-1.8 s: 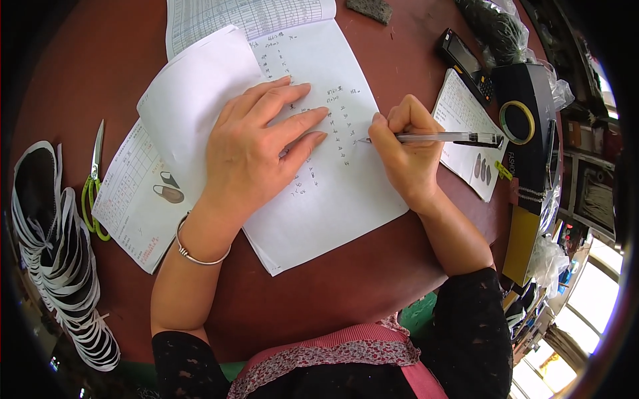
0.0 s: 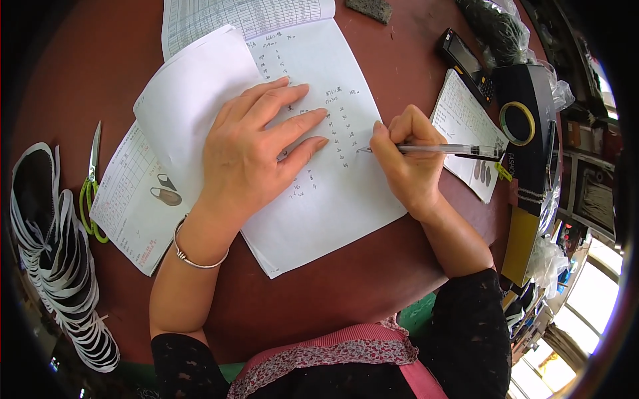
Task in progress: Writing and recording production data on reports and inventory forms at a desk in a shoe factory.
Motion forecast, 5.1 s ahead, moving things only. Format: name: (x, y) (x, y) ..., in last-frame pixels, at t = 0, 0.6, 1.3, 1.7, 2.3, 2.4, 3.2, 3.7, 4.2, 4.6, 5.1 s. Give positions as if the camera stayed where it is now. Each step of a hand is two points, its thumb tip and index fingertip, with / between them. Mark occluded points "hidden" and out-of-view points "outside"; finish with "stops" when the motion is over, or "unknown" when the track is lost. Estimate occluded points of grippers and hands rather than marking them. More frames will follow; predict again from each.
clear pen with black cap: (434, 150) (441, 149) (437, 106) (411, 103) (403, 108) (403, 107) (418, 107) (410, 115) (406, 116) (409, 115) (420, 120)
stapled pad of order forms with shoe pictures: (166, 160) (163, 163) (192, 146) (165, 161) (165, 161) (165, 160) (191, 145) (168, 158) (164, 160) (165, 161) (184, 149)
left hand: (312, 139)/(318, 116) (313, 141)/(318, 116) (324, 129)/(312, 113) (310, 125)/(294, 130) (306, 125)/(296, 125) (307, 125)/(297, 125) (322, 122)/(317, 107) (314, 128)/(302, 125) (307, 125)/(297, 127) (308, 126)/(296, 125) (319, 125)/(311, 112)
right hand: (374, 129)/(401, 147) (382, 137)/(408, 154) (384, 87)/(406, 108) (348, 90)/(376, 108) (335, 94)/(366, 111) (336, 95)/(365, 111) (362, 92)/(385, 112) (346, 100)/(373, 118) (337, 103)/(369, 120) (344, 100)/(375, 120) (356, 104)/(382, 125)

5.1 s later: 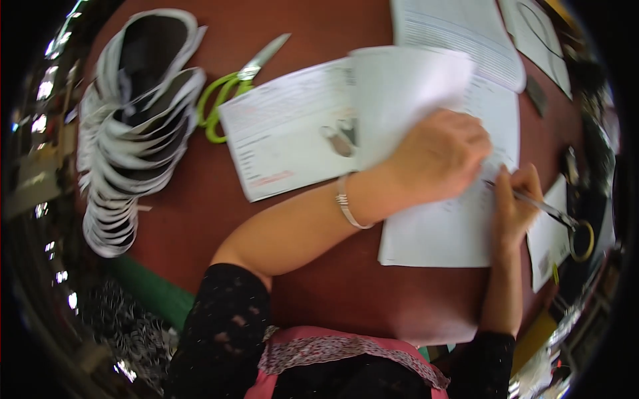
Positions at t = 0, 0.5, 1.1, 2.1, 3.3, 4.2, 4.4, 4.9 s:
clear pen with black cap: (535, 203) (538, 203) (525, 212) (532, 219) (524, 221) (531, 227) (526, 227) (521, 227)
right hand: (501, 166)/(511, 192) (505, 167)/(516, 193) (491, 172)/(503, 199) (502, 179)/(513, 207) (491, 181)/(503, 207) (500, 191)/(512, 215) (491, 190)/(503, 214) (487, 189)/(501, 213)

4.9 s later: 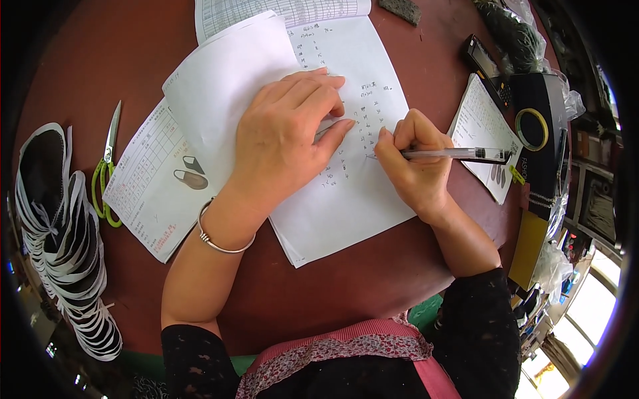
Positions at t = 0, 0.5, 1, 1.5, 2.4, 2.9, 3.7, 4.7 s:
clear pen with black cap: (441, 154) (444, 153) (451, 156) (432, 135) (320, 123) (324, 127) (341, 125) hidden
stapled pad of order forms with shoe pictures: (188, 145) (188, 145) (188, 145) (190, 144) (201, 133) (192, 141) (192, 149) (208, 122)
left hand: (341, 120)/(331, 116) (341, 120)/(331, 116) (341, 120)/(331, 116) (349, 127)/(340, 125) (129, 162)/(118, 155) (156, 214)/(180, 207) (202, 174)/(208, 166) (306, 131)/(299, 105)
right hand: (379, 133)/(408, 151) (382, 136)/(411, 152) (386, 122)/(411, 143) (395, 87)/(379, 71) (271, 132)/(305, 65) (271, 131)/(303, 68) (293, 106)/(316, 64) (432, 385)/(419, 366)

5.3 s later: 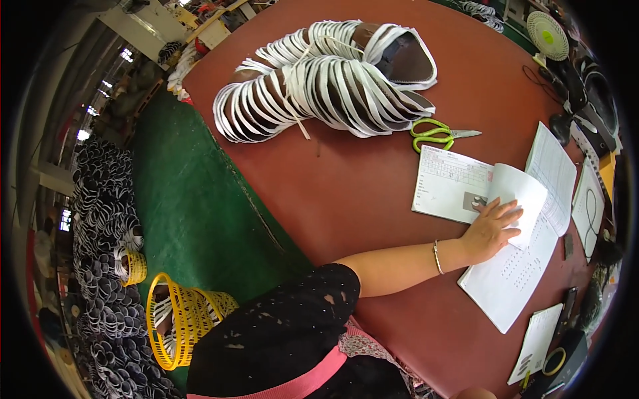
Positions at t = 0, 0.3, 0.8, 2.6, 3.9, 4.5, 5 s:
clear pen with black cap: hidden hidden (476, 341) (538, 347) (538, 278) (539, 273) (533, 278)
left hand: (506, 245)/(516, 234) (504, 244)/(518, 228) (500, 241)/(517, 218) (486, 243)/(508, 220) (501, 250)/(517, 235) (501, 252)/(518, 236) (497, 246)/(518, 233)
right hand: (481, 366)/(501, 344) (518, 347)/(541, 332) (491, 324)/(503, 313) (537, 342)/(542, 331) (527, 254)/(525, 268) (521, 252)/(529, 268) (516, 249)/(520, 267)

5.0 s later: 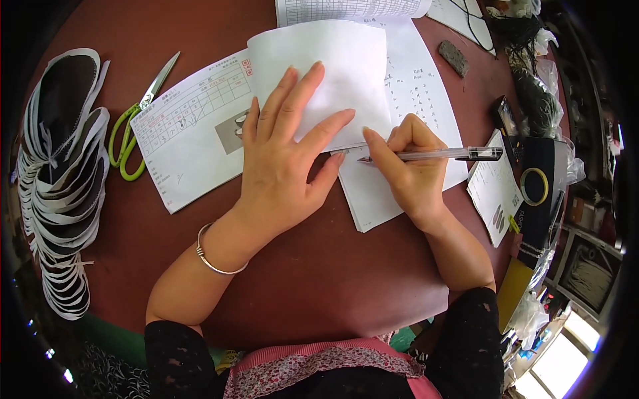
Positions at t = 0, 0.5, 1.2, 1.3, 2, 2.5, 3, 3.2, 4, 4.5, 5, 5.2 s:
clear pen with black cap: (432, 156) (428, 166) (430, 166) (432, 166) (436, 166) (438, 162) (438, 160) (437, 162) (436, 163) (437, 164) (434, 171) (429, 173)
left hand: (334, 156)/(350, 115) (336, 161)/(349, 116) (336, 160)/(348, 117) (336, 160)/(348, 117) (336, 161)/(348, 116) (347, 165)/(355, 119) (337, 164)/(351, 118) stops
right hand: (369, 135)/(398, 156) (366, 141)/(396, 161) (370, 139)/(398, 160) (372, 138)/(399, 160) (377, 140)/(404, 162) (382, 138)/(410, 160) (380, 138)/(406, 158) (375, 136)/(403, 158) (378, 138)/(405, 158) (378, 138)/(405, 159) (373, 145)/(402, 165) (366, 149)/(396, 169)

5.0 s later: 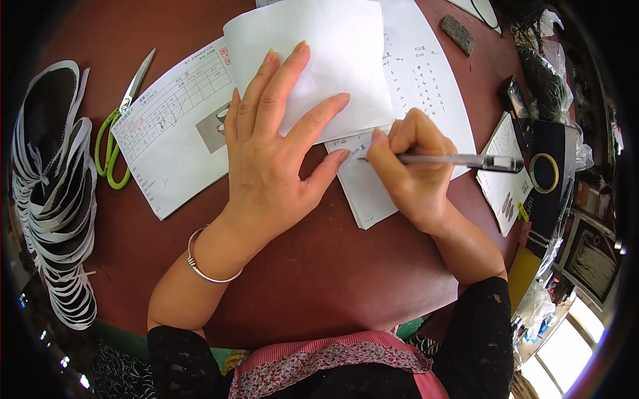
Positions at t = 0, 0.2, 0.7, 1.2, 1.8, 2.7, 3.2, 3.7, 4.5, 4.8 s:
clear pen with black cap: (441, 160) (436, 163) (436, 162) (437, 161) (441, 160) (442, 162) (442, 163) (442, 161) (457, 149) (451, 136)
stapled pad of order forms with shoe pictures: (241, 95) (240, 94) (243, 93) (247, 93) (254, 92) (240, 96) (240, 96) (239, 96) (248, 94) (252, 93)

